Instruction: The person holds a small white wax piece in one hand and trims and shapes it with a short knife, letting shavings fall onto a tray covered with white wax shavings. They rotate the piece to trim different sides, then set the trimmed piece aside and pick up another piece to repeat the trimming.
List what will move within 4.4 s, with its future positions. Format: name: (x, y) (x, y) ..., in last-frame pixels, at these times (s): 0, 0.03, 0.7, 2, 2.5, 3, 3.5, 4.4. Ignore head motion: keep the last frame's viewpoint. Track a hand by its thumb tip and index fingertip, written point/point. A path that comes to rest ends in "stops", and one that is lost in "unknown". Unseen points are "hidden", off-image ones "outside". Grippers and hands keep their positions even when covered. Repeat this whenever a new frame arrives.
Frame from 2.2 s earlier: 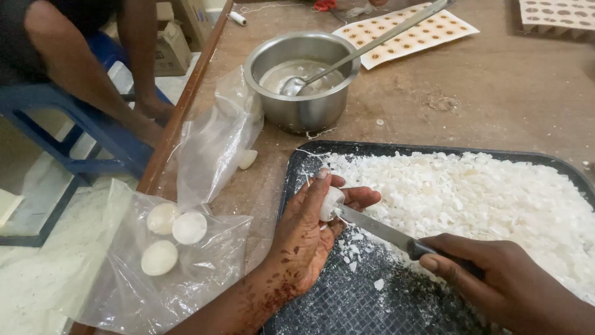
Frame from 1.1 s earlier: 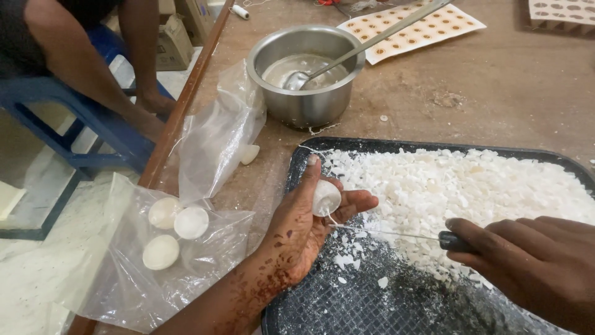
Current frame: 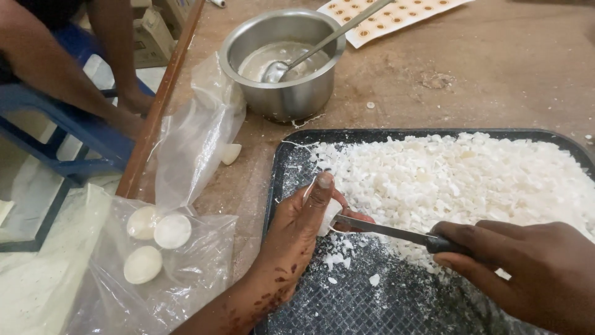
small white wax candle with wick: (329, 216) (330, 216) (312, 199) (339, 188) (336, 176) (348, 185) (350, 186) (346, 201)
short knife with black and blue handle: (418, 238) (419, 240) (435, 232) (414, 221) (418, 210) (412, 218) (390, 254) (394, 248)
left hand: (324, 176)/(345, 210) (324, 176)/(346, 211) (292, 155)/(329, 190) (320, 169)/(342, 175) (343, 176)/(350, 170) (349, 155)/(346, 160) (338, 157)/(349, 170) (356, 185)/(349, 177)
right hand: (441, 265)/(438, 231) (446, 267)/(440, 233) (469, 261)/(459, 221) (440, 243)/(439, 219) (435, 232)/(434, 212) (437, 251)/(432, 216) (419, 258)/(410, 286) (413, 269)/(408, 257)

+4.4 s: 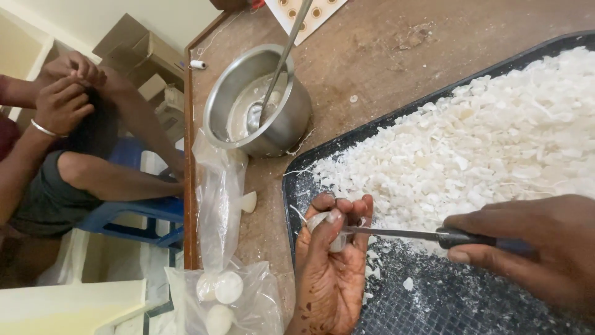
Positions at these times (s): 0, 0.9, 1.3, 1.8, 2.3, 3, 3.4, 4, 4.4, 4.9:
small white wax candle with wick: (333, 233) (345, 212) (334, 210) (315, 207) (315, 207) (324, 203) (335, 207) (352, 219) (346, 203) (351, 217)
short knife with black and blue handle: (432, 236) (435, 215) (440, 243) (441, 228) (445, 203) (449, 201) (448, 212) (451, 231) (445, 216) (456, 224)
left hand: (336, 214)/(330, 203) (330, 201)/(352, 189) (301, 201)/(343, 189) (280, 197)/(324, 190) (297, 210)/(304, 191) (303, 201)/(316, 187) (322, 203)/(328, 185) (361, 227)/(357, 197) (344, 210)/(344, 177) (362, 224)/(364, 195)
right hand: (458, 257)/(455, 238) (477, 246)/(436, 206) (480, 241)/(468, 260) (486, 253)/(446, 214) (476, 218)/(465, 196) (477, 216)/(470, 194) (475, 229)/(468, 203) (481, 241)/(473, 227) (473, 234)/(466, 207) (485, 250)/(462, 213)

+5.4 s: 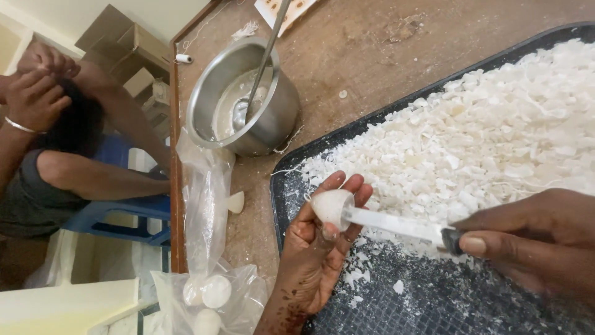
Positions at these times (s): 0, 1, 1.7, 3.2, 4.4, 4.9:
small white wax candle with wick: (333, 207) (337, 224) (338, 223) (323, 214) (316, 215) (343, 224)
short knife with black and blue handle: (431, 234) (445, 234) (445, 227) (457, 225) (492, 187) (478, 205)
left hand: (341, 221)/(342, 178) (341, 235)/(353, 205) (340, 222)/(352, 194) (291, 204)/(342, 207) (325, 226)/(315, 195) (341, 230)/(348, 209)
right hand: (452, 242)/(461, 255) (474, 247)/(460, 232) (475, 259)/(453, 212) (499, 244)/(465, 203) (522, 210)/(510, 178) (508, 224)/(494, 187)

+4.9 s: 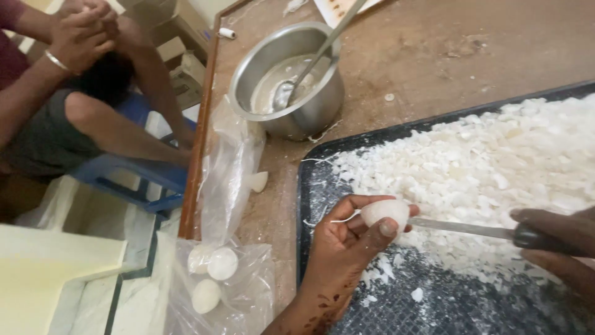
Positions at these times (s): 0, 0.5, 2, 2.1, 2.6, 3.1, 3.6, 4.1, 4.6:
small white wax candle with wick: (387, 214) (385, 207) (365, 218) (365, 224) (365, 234) (374, 225) (352, 232) (372, 232) (345, 246)
short knife with black and blue handle: (497, 233) (472, 251) (461, 254) (458, 260) (455, 265) (454, 260) (453, 268) (451, 270) (458, 283)
left hand: (389, 216)/(390, 202) (381, 207)/(394, 188) (348, 209)/(372, 197) (353, 208)/(371, 202) (361, 211)/(375, 214) (359, 203)/(369, 200) (380, 217)/(370, 223) (362, 206)/(366, 204) (369, 223)/(367, 225)
right hand: (526, 256)/(517, 218) (503, 253)/(506, 273) (523, 316)/(493, 263) (521, 324)/(496, 275) (521, 280)/(498, 271) outside/(489, 274) (509, 289)/(499, 269) (502, 294)/(492, 271) (508, 326)/(496, 274)

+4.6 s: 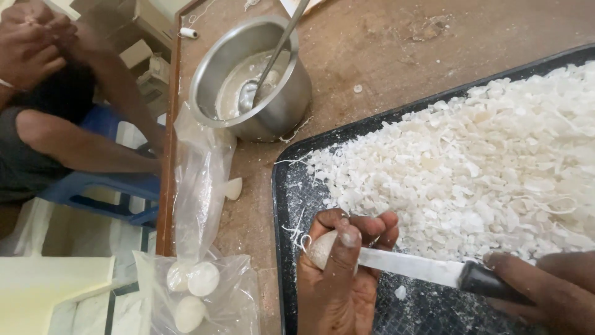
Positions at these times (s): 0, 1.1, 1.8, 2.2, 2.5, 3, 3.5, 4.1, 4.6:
small white wax candle with wick: (325, 250) (370, 263) (367, 248) (365, 257) (365, 219) (358, 261) (367, 247) (321, 222) (324, 220)
short knife with black and blue handle: (448, 273) (463, 284) (460, 253) (456, 304) (464, 237) (467, 311) (463, 259) (472, 241) (476, 220)
left hand: (348, 225)/(348, 225) (351, 224)/(375, 242) (355, 214)/(365, 213) (364, 228)/(370, 221) (349, 218)/(355, 203) (366, 240)/(375, 226) (357, 218)/(381, 214) (299, 197)/(339, 184) (294, 196)/(335, 185)
right hand: (499, 312)/(485, 261) (510, 306)/(486, 276) (516, 308)/(484, 248) (503, 310)/(486, 302) (498, 272)/(478, 232) (500, 319)/(486, 318) (516, 289)/(484, 243) (510, 271)/(505, 241) (528, 249)/(506, 206)

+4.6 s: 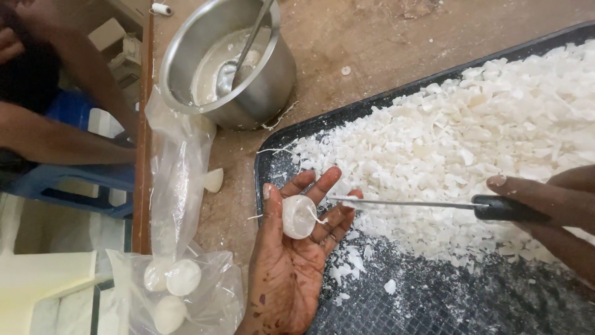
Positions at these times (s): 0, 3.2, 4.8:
small white wax candle with wick: (298, 216) (272, 194) (319, 230)
short knife with black and blue handle: (457, 206) (434, 315) hidden
left hand: (264, 191)/(309, 177) (283, 197)/(278, 175) (339, 255)/(315, 213)
right hand: (509, 233)/(487, 190) outside/(466, 295) unknown

